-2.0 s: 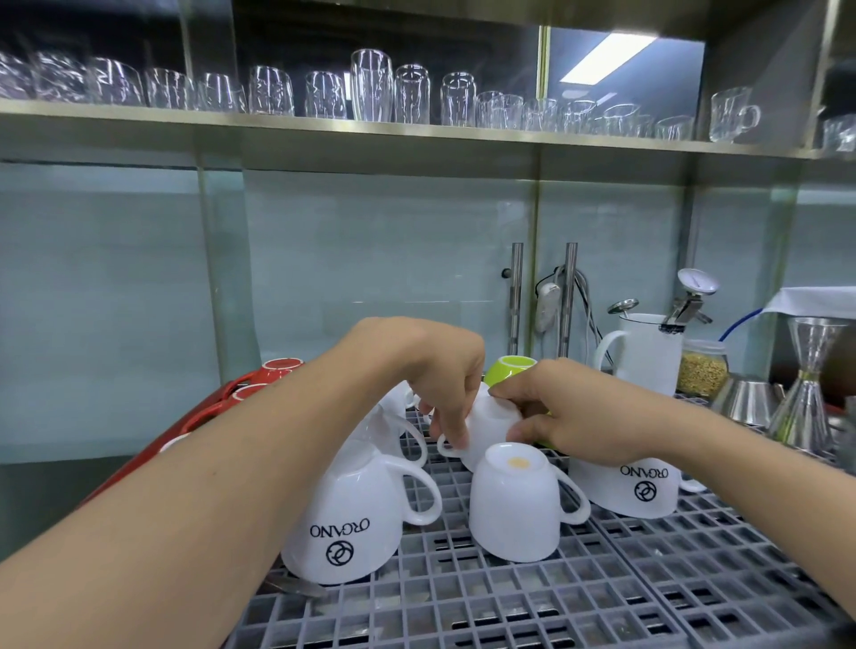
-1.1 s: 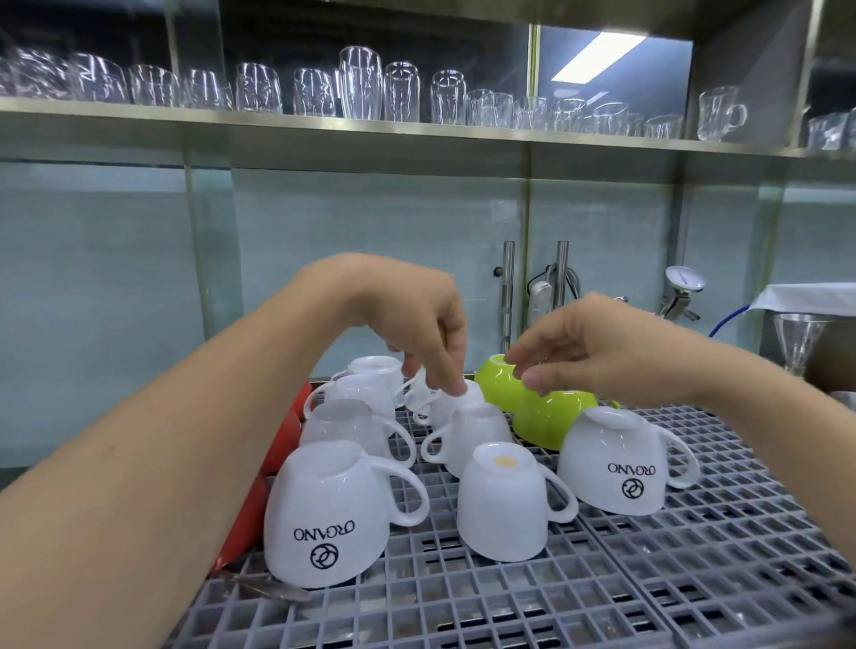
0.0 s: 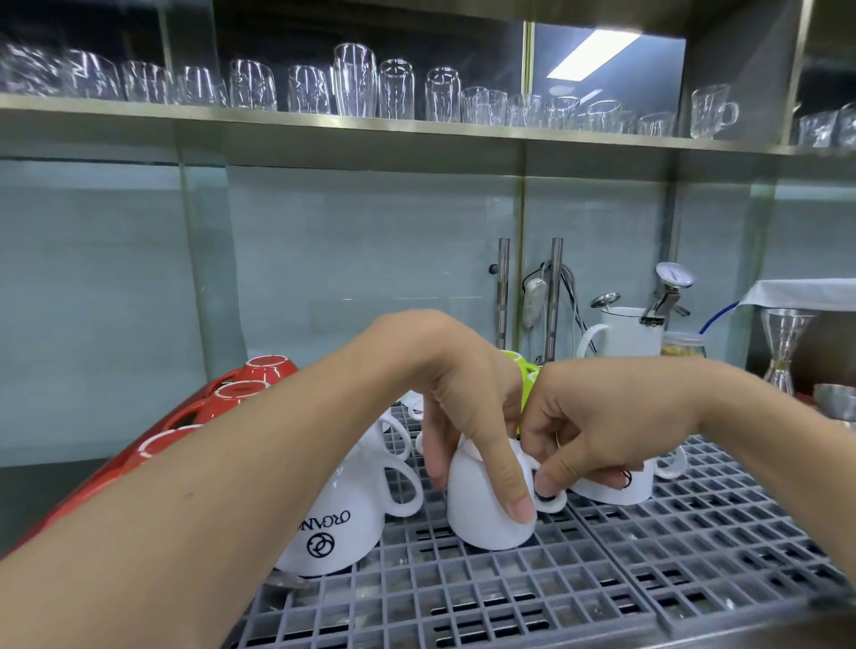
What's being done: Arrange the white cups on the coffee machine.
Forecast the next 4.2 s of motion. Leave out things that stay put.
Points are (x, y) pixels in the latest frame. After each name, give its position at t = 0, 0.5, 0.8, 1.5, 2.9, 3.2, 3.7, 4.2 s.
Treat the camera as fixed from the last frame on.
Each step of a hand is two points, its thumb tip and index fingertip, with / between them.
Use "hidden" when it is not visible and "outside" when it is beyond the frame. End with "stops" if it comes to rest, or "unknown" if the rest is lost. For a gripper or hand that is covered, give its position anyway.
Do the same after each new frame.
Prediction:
white cup with blue logo: (490, 496) (498, 387) (517, 347) (550, 297) (516, 448) (514, 480) (511, 491) (514, 492)
left hand: (523, 512)/(496, 473) (490, 395)/(490, 366) (475, 376)/(510, 321) (472, 326)/(510, 271) (476, 415)/(457, 403) (473, 378)/(452, 382) (427, 342)/(406, 360) (401, 267)/(374, 301)
right hand: (530, 484)/(549, 480) (516, 343)/(539, 360) (524, 300)/(505, 318) (568, 303)/(506, 299) (497, 499)/(485, 419) (505, 541)/(486, 444) (503, 556)/(485, 451) (476, 412)/(462, 372)

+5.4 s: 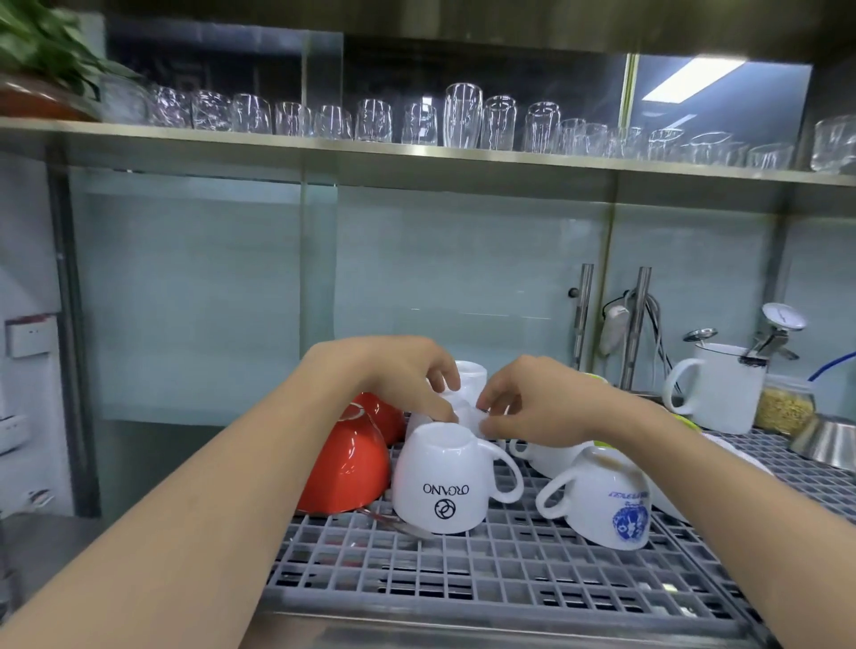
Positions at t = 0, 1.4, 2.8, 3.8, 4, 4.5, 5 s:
small white ORGANO cup: (451, 412) (466, 352) (450, 323) (482, 312) (488, 309) (510, 297) (487, 311)
left hand: (457, 420)/(461, 389) (486, 320)/(488, 325) (455, 276)/(447, 294) (457, 244)/(486, 267) (458, 241)/(459, 279) (473, 267)/(463, 303) (450, 315)/(442, 327)
right hand: (478, 423)/(479, 419) (512, 336)/(505, 355) (509, 285)/(479, 314) (512, 280)/(468, 315) (518, 278)/(481, 303) (506, 287)/(532, 283) (504, 295)/(507, 287)

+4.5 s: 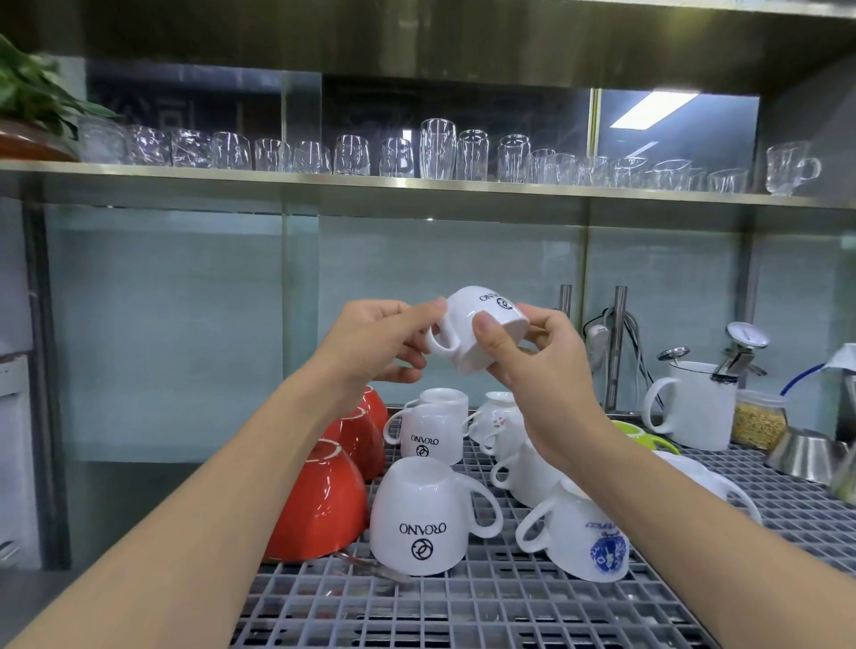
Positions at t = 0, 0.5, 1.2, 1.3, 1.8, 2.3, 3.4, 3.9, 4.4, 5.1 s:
small white ORGANO cup: (481, 328) (458, 343) (450, 423) (447, 430) (442, 446) (442, 453) (439, 485) stops
large white ORGANO cup: (420, 515) (420, 515) (420, 515) (420, 515) (420, 515) (420, 515) (418, 517) (428, 466) (446, 377) (443, 361)
left hand: (444, 300)/(437, 335) (426, 347)/(418, 359) (414, 403)/(407, 404) (413, 411)/(407, 409) (398, 435)/(400, 428) (395, 453)/(398, 443) (454, 468)/(433, 474) (460, 394)/(442, 434) (491, 317)/(468, 339) (478, 322)/(469, 329)
right hand: (476, 320)/(503, 314) (476, 327)/(479, 317) (492, 332)/(477, 381) (484, 343)/(473, 394) (465, 359)/(464, 412) (453, 374)/(460, 431) (458, 496)/(474, 495) (460, 420)/(479, 442) (483, 341)/(489, 373) (516, 302)/(491, 329)

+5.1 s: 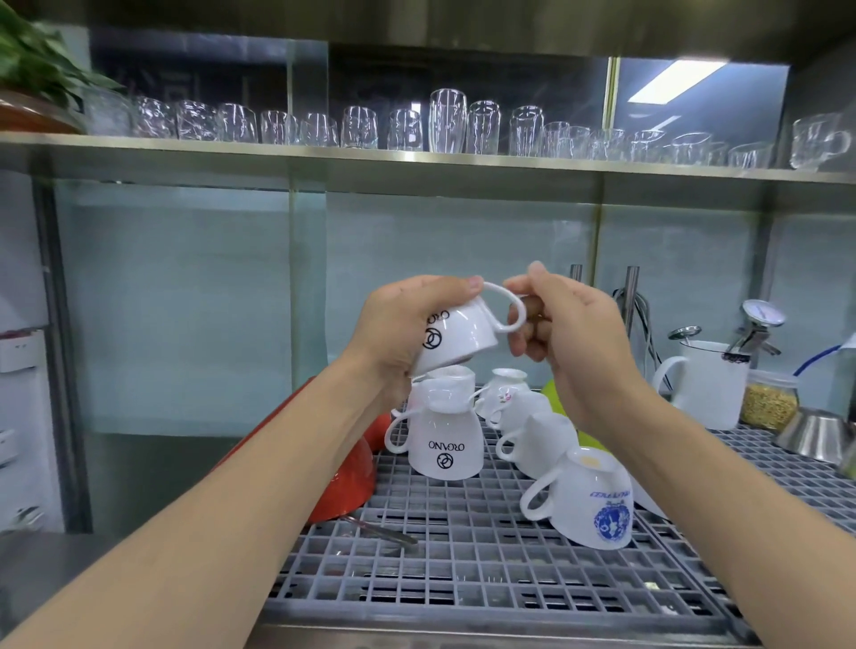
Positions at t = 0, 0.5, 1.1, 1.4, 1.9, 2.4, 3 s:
large white ORGANO cup: (451, 332) (447, 317) (458, 325) (472, 317) (469, 323) (447, 317) (460, 420)
left hand: (486, 292)/(478, 300) (466, 270)/(461, 280) (467, 270)/(464, 264) (443, 231)/(475, 275) (477, 267)/(482, 297) (469, 312)/(464, 284) (499, 361)/(505, 326)
right hand: (525, 272)/(500, 300) (478, 301)/(452, 351) (493, 284)/(443, 338) (495, 288)/(465, 311) (448, 344)/(499, 311) (457, 342)/(474, 304) (447, 446)/(430, 406)

